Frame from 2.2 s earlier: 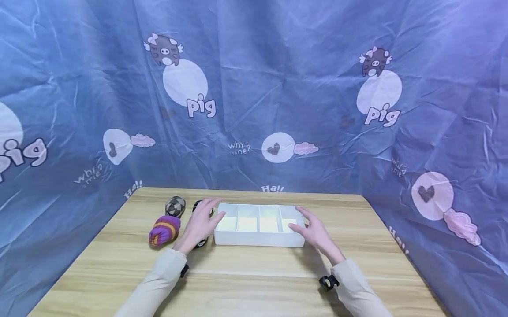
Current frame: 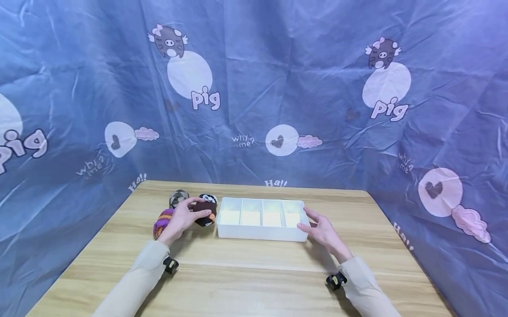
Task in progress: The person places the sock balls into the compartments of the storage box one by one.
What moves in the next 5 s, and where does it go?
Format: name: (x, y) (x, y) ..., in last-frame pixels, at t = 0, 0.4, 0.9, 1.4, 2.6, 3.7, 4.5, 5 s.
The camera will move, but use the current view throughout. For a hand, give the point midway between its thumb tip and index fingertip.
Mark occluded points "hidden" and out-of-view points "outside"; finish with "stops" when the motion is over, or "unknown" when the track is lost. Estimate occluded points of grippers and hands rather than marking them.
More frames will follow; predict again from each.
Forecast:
dark brown sock ball with orange patch: (204, 212) (209, 206) (224, 205) (228, 208) (231, 215) stops
left hand: (210, 209) (213, 201) (226, 205) (231, 208) (236, 212) (211, 207) (191, 207) (179, 208)

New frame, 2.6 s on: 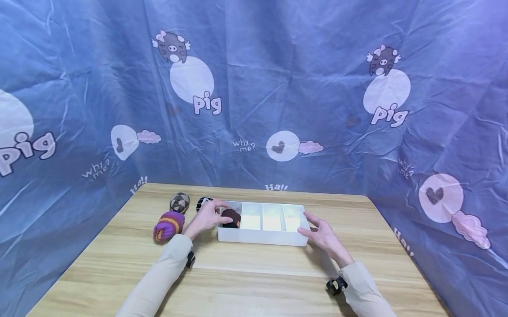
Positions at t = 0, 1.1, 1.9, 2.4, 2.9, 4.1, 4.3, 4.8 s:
purple sock ball with orange stripes: (168, 227) (168, 227) (168, 227) (168, 227) (170, 227) (171, 228) (174, 228) (181, 224)
left hand: (236, 216) (211, 210) (191, 210) (179, 210) (175, 216) (179, 223) (181, 222) (186, 217)

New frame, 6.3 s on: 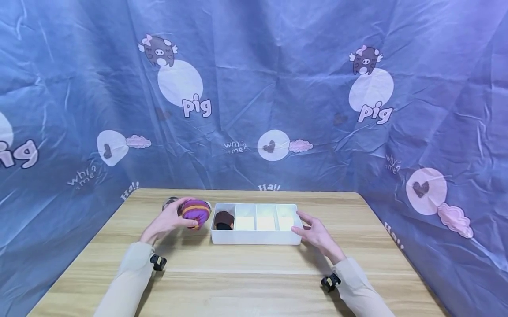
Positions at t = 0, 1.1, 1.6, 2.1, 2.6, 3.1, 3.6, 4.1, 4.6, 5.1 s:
purple sock ball with orange stripes: (195, 213) (213, 210) (226, 208) (236, 215) (240, 216) (240, 216) (242, 217) stops
left hand: (199, 213) (217, 208) (232, 206) (241, 212) (247, 212) (246, 213) (251, 214) (246, 209) (222, 205) (206, 205)

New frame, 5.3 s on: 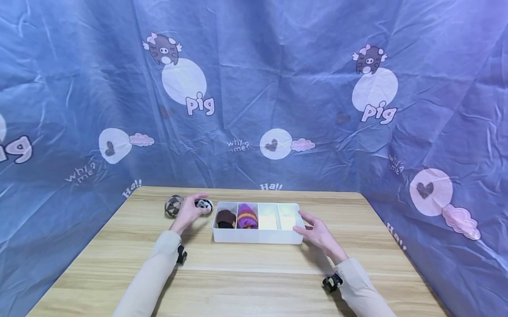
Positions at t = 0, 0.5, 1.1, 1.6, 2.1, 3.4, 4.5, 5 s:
black and white sock ball: (203, 207) (203, 207) (204, 208) (203, 207) (206, 198) (246, 202) (262, 207) (267, 213)
left hand: (211, 204) (210, 205) (211, 213) (209, 210) (212, 200) (252, 207) (268, 212) (275, 219)

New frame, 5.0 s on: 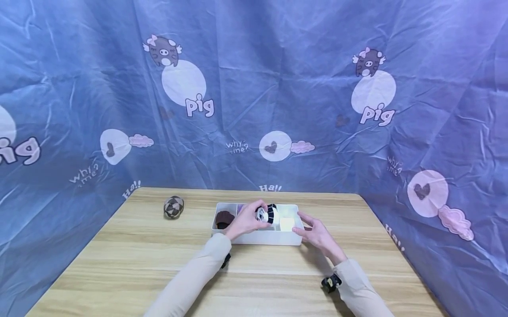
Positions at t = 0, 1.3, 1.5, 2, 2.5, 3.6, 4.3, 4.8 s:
left hand: (274, 221) (264, 211) (259, 210) (240, 205) (219, 205) (186, 198) (181, 201) (184, 208)

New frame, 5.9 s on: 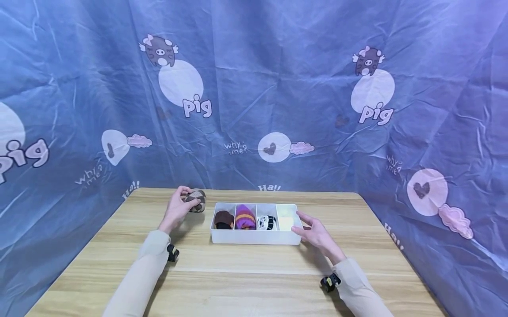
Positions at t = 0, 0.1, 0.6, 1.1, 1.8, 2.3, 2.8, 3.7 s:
brown argyle sock ball: (195, 201) (197, 201) (213, 200) (229, 201) (250, 205) (269, 209) (284, 214) (285, 220)
left hand: (197, 198) (199, 197) (221, 194) (237, 195) (261, 202) (280, 206) (294, 212) (296, 219)

